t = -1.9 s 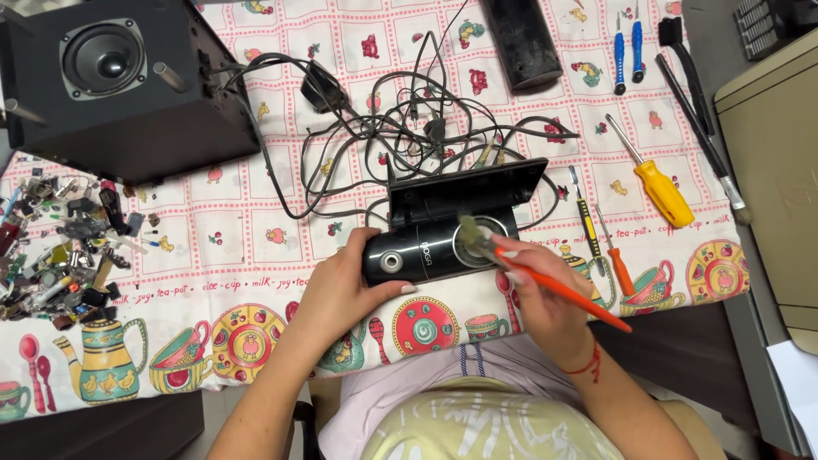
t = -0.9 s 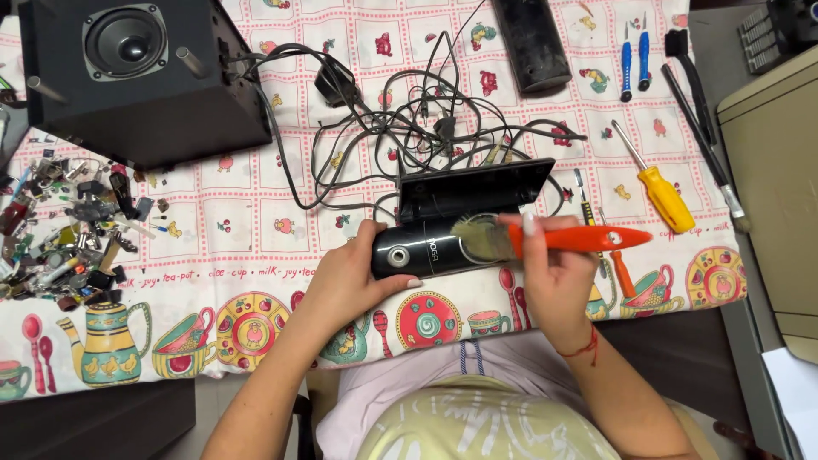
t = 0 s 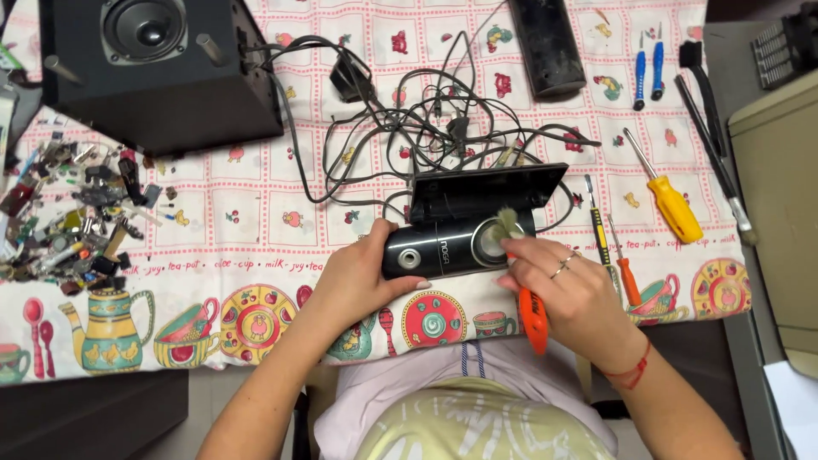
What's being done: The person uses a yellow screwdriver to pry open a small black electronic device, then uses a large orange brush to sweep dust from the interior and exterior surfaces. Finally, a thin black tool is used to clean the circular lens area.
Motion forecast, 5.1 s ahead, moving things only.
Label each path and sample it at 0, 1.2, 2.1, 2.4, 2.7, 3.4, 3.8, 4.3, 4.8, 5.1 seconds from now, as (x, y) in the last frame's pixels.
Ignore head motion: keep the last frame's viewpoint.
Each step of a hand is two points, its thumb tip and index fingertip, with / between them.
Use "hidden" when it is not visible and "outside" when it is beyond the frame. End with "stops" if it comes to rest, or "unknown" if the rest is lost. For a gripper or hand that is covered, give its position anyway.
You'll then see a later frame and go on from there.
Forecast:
wide orange-handled paintbrush: (525, 289) (534, 253) (518, 263) (521, 233) (516, 255) (525, 209) (481, 297) (500, 224) (475, 247) (513, 218)
right hand: (498, 280)/(510, 276) (529, 261)/(509, 250) (493, 261)/(467, 235) (500, 240)/(481, 222) (496, 249)/(496, 225) (501, 213)/(528, 211) (479, 291)/(485, 281) (500, 238)/(508, 233) (484, 259)/(485, 250) (497, 234)/(506, 229)

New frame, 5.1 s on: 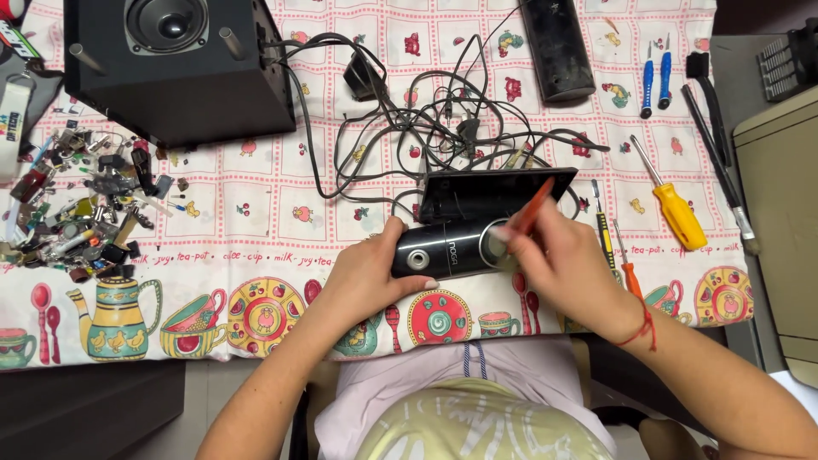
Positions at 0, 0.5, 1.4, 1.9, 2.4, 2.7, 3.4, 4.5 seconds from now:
wide orange-handled paintbrush: (524, 220) (470, 263) (672, 249) (616, 237) (558, 256) (573, 258) (514, 307) (647, 262)
left hand: (431, 287)/(403, 238) (431, 285)/(404, 237) (436, 283)/(401, 240) (431, 286)/(403, 236) (427, 289)/(405, 236) (446, 283)/(427, 219) stops
right hand: (508, 234)/(517, 230) (479, 260)/(480, 256) (679, 237)/(671, 234) (586, 227)/(578, 234) (533, 266)/(529, 272) (547, 257)/(537, 261) (478, 308)/(471, 304) (621, 239)/(628, 242)

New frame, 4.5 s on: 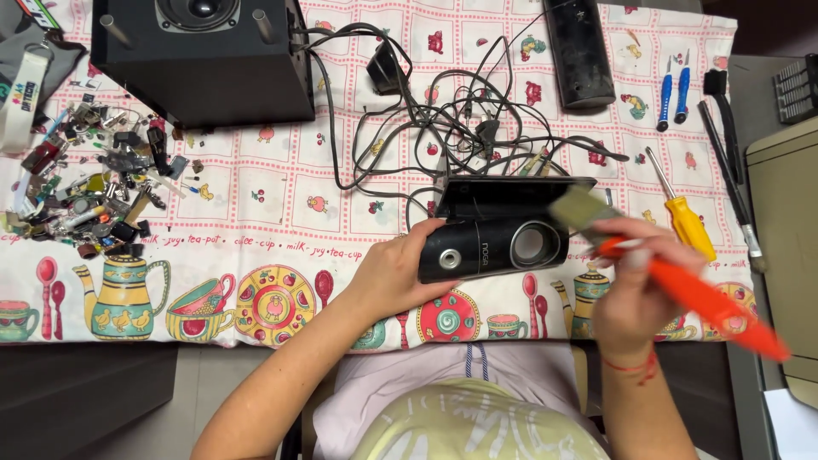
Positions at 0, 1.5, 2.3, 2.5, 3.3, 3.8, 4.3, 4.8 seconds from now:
wide orange-handled paintbrush: (665, 272) (666, 232) stops
long thin black brush: (732, 184) (729, 188) (669, 272) (600, 329) (582, 322) (580, 290) (591, 317) (583, 329)
right hand: (642, 248)/(647, 251) (739, 217)/(743, 197) (596, 265)/(604, 261) (498, 292)/(499, 280) (489, 275)/(487, 269) (487, 272)/(485, 266) (490, 279)/(487, 275) (489, 289)/(486, 283)

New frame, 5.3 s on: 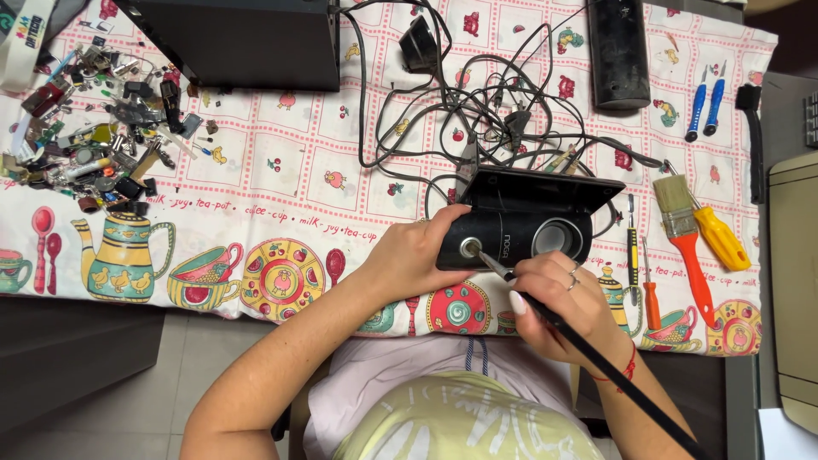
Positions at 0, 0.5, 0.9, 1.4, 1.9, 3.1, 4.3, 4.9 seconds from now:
long thin black brush: (598, 360) (594, 365) (553, 371) (622, 314) (605, 283) (594, 347) (609, 295) (603, 291)
right hand: (514, 300)/(511, 288) (512, 306)/(504, 291) (508, 321)/(504, 303) (521, 273)/(520, 265) (504, 257)/(504, 253) (524, 295)/(523, 283) (500, 255)/(508, 257) (511, 266)/(500, 266)

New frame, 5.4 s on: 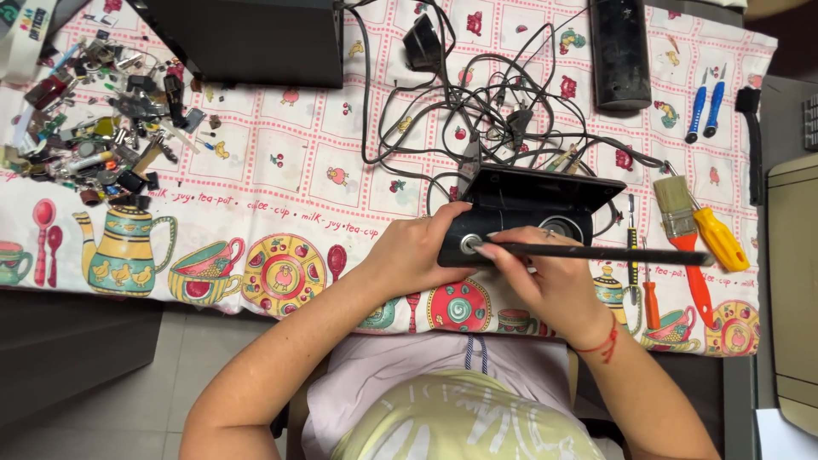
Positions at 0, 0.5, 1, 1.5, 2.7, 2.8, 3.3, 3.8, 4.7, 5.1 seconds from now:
long thin black brush: (591, 253) (581, 290) (580, 323) (576, 321) (600, 315) (592, 330) (634, 289) (593, 331) (609, 337) (613, 325)
right hand: (487, 254)/(491, 245) (490, 261)/(482, 256) (490, 268)/(482, 261) (478, 249)/(485, 257) (504, 262)/(508, 261) (506, 268)/(496, 260) (540, 241)/(532, 264) (524, 264)/(509, 261) (502, 269)/(491, 269) (513, 268)/(503, 276)

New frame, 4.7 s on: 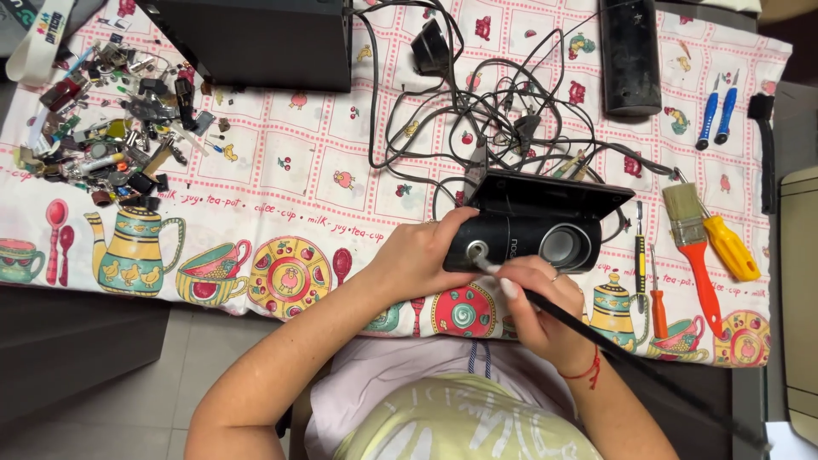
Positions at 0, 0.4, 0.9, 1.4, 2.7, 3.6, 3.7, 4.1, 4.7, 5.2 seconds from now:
long thin black brush: (613, 350) (618, 337) (626, 330) (611, 331) (607, 356) (614, 341) (614, 331) (603, 356) (588, 354) (675, 352)
right hand: (507, 279)/(495, 278) (517, 278)/(508, 284) (518, 275)/(508, 281) (529, 277)/(514, 276) (511, 284)/(500, 273) (521, 278)/(510, 268) (516, 284)/(502, 276) (517, 282)/(505, 276) (518, 276)/(507, 264) (597, 290)/(571, 280)

